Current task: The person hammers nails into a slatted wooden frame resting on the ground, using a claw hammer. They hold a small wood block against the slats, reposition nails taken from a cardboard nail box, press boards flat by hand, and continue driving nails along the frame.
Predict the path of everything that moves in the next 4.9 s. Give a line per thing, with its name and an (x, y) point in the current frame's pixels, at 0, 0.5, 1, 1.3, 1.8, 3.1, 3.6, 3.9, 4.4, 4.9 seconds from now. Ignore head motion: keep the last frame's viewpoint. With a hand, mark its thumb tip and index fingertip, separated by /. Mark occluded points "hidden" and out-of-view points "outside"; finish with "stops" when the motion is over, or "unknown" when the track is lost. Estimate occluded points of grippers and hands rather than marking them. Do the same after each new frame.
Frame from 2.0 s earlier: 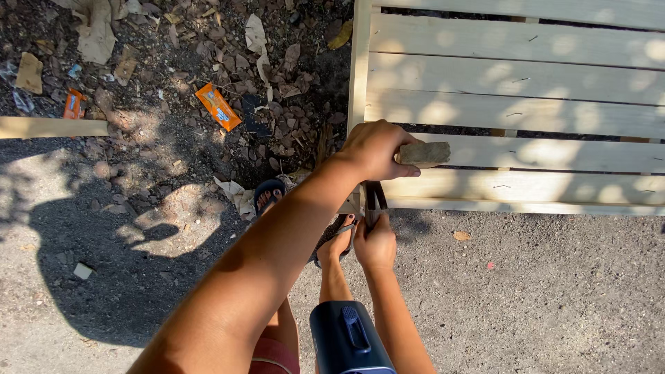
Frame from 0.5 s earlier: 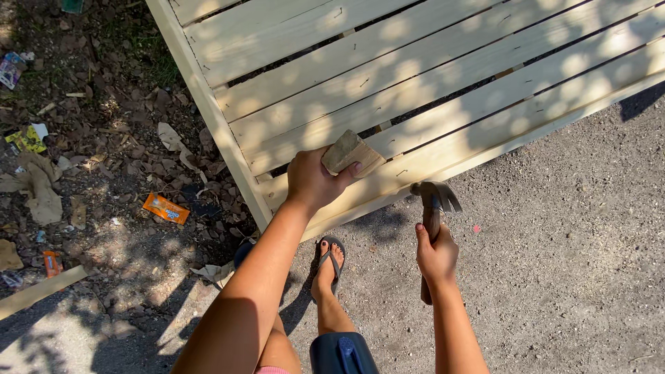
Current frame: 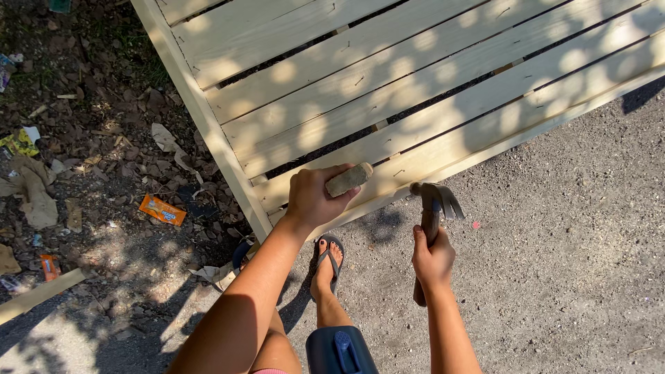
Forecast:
claw hammer with wooden handle: (430, 221) (434, 208) (421, 205) (441, 210) (422, 188) (325, 206) (344, 211) (341, 213) (341, 214) (359, 212)
wedge-shaped wood block: (349, 180) (356, 171) (362, 165) (360, 161) (361, 175) (287, 179) (299, 169) (304, 172) (315, 173) (288, 169)
left hand: (358, 187)/(355, 166) (366, 185)/(361, 160) (369, 183)/(363, 158) (367, 178)/(362, 154) (367, 189)/(365, 165) (301, 182)/(301, 167) (303, 180)/(303, 161) (303, 182)/(307, 161) (304, 185)/(311, 175) (291, 184)/(288, 162)
right hand: (417, 228)/(422, 234) (418, 215)/(431, 207) (412, 207)/(424, 198) (425, 202)/(432, 190) (409, 194)/(408, 210) (316, 225)/(331, 218) (324, 226)/(335, 217) (322, 225)/(332, 216) (328, 237)/(343, 248) (344, 226)/(349, 234)

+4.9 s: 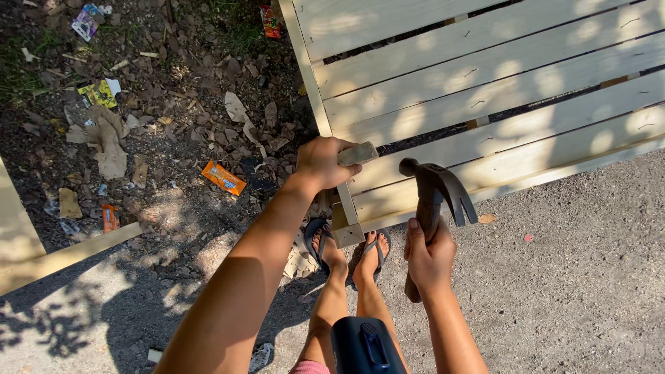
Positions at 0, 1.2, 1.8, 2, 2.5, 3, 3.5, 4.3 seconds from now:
claw hammer with wooden handle: (429, 208) (407, 145) (423, 206) (402, 224) (394, 218) (425, 201) (421, 143) (438, 227)
wedge-shaped wood block: (357, 155) (365, 159) (367, 156) (367, 152) (371, 141) (372, 150) (371, 154) (376, 149)
left hand: (359, 170)/(358, 148) (365, 174)/(369, 155) (367, 171)/(370, 150) (364, 170)/(369, 148) (369, 161)/(365, 138) (370, 168)/(369, 143) (369, 168)/(374, 145) (372, 168)/(377, 147)
right hand: (413, 219)/(414, 228) (404, 153)/(414, 167) (410, 222)/(420, 219) (387, 229)/(391, 221) (387, 236)/(388, 230) (406, 215)/(413, 214) (411, 146)/(428, 162) (425, 240)/(427, 228)

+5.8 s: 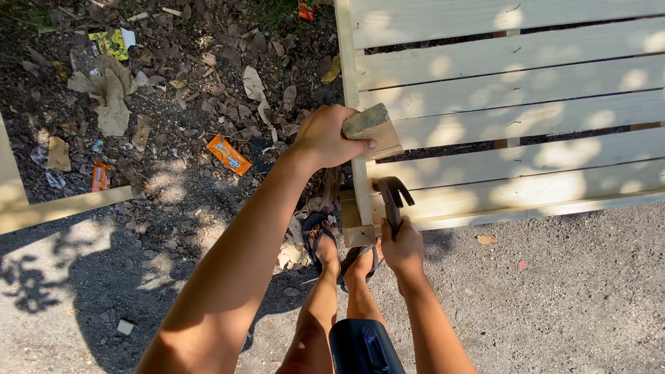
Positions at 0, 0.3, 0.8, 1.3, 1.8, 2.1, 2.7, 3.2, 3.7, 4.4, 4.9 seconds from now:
claw hammer with wooden handle: (394, 216) (393, 219) (402, 209) (589, 143) (531, 158) (462, 152) (467, 168) (445, 170) (441, 179) (461, 188) (452, 160)
wedge-shaped wood block: (374, 131) (355, 132) (365, 123) (400, 106) (385, 119) (400, 131) (397, 129) (394, 140) (385, 139) (398, 139) (397, 137)
left hand: (371, 150)/(362, 130) (354, 149)/(354, 122) (363, 139)/(365, 114) (399, 124)/(401, 98) (374, 136)/(380, 113) (399, 142)/(408, 121) (401, 141)/(404, 126) (398, 146)/(408, 134) (391, 150)/(394, 134) (401, 150)/(401, 134) (393, 147)/(396, 139)
right hand: (382, 216)/(395, 225) (381, 217)/(384, 234) (392, 206)/(393, 224) (549, 169)/(534, 171) (515, 177)/(501, 184) (452, 174)/(467, 181) (444, 182)/(452, 183) (435, 180)/(444, 191) (426, 187)/(432, 183) (446, 194)/(446, 211) (454, 146)/(442, 165)

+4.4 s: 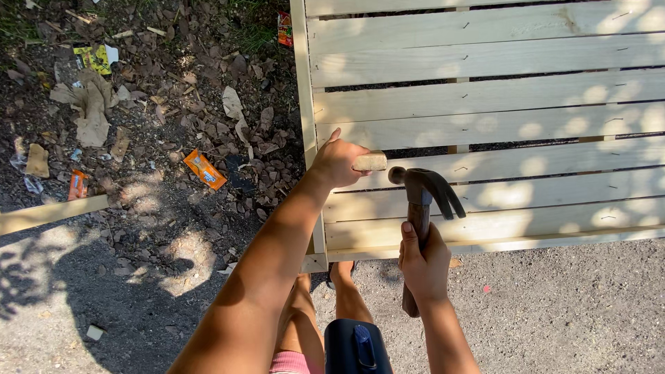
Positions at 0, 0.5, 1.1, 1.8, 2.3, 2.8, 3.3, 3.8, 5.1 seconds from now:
claw hammer with wooden handle: (419, 216) (418, 186) (388, 187) (391, 189) (379, 201) (370, 239) (373, 220) (379, 211) (383, 206)
wedge-shaped wood block: (369, 162) (367, 161) (344, 164) (352, 162) (354, 167) (360, 165) (362, 164) stops
left hand: (371, 173)/(372, 157) (362, 170)/(366, 163) (341, 174)/(340, 173) (350, 171)/(352, 160) (351, 179)/(343, 168) (354, 181)/(344, 170) (357, 179)/(346, 167) (357, 178)/(347, 164) (363, 171)/(344, 163)
right hand: (404, 222)/(404, 238) (421, 173)/(409, 190) (388, 176)/(383, 196) (375, 198)/(381, 193) (370, 210)/(381, 216) (376, 246)/(382, 236) (377, 227)/(383, 216) (384, 221)/(389, 210) (388, 217)/(394, 209)

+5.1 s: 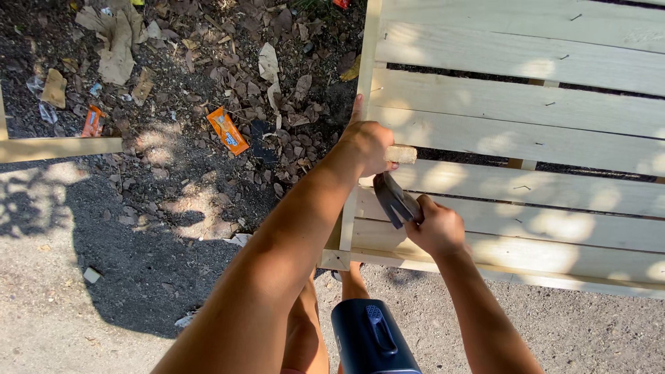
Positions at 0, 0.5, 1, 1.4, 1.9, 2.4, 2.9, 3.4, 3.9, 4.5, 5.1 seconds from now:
claw hammer with wooden handle: (407, 206) (407, 216) (401, 201) (419, 221) (392, 201) (417, 206) (418, 216) (402, 204) (434, 210) (428, 204) (428, 204)
wedge-shaped wood block: (401, 155) (402, 154) (402, 153) (400, 155) (391, 155) (391, 155) (391, 155) (391, 155) (391, 155) (471, 190) (445, 150)
left hand: (397, 166)/(377, 152) (396, 169)/(381, 155) (396, 167)/(377, 154) (390, 168)/(371, 158) (328, 124)/(321, 109) (332, 169)/(312, 155) (332, 171)/(312, 156) (335, 175)/(318, 159) (348, 173)/(332, 154) (363, 174)/(352, 157) (360, 175)/(347, 155)
right hand: (410, 218)/(418, 211) (404, 216)/(413, 210) (403, 217)/(414, 214) (417, 240)/(423, 230) (395, 221)/(403, 214) (411, 224)/(417, 214) (410, 227)/(408, 217) (406, 222)/(411, 215) (432, 219)/(441, 193) (496, 213)/(506, 179) (472, 180)/(462, 157)

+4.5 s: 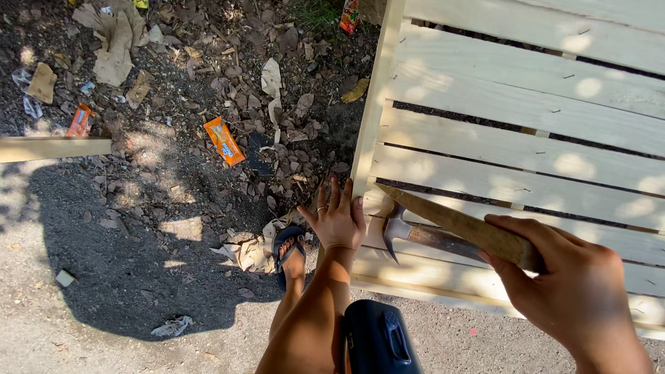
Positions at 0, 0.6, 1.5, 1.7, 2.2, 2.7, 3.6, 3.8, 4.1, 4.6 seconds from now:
claw hammer with wooden handle: (424, 235) (424, 235) (407, 242) (427, 228) (422, 143) (419, 161) (384, 230) (381, 211) (381, 209) (389, 208)
wedge-shaped wood block: (468, 228) (444, 186) (374, 148) (370, 149) (363, 157) (366, 164) (372, 154) (378, 150) (382, 143) (384, 138)
left hand: (358, 195)/(348, 178) (355, 196)/(344, 175) (388, 165)/(384, 150) (384, 167)/(380, 151) (376, 171)/(377, 154) (379, 180)/(381, 158) (389, 172)/(385, 156) (393, 170)/(387, 152) (394, 166)/(385, 157) (395, 163)/(385, 148)
right hand: (490, 251)/(502, 219) (468, 216)/(459, 193) (404, 252)/(410, 232) (413, 237)/(430, 235) (414, 147)/(418, 156) (407, 162)/(412, 168) (375, 231)/(385, 225) (371, 224)/(380, 224) (373, 216)/(381, 216) (374, 204)/(383, 201)

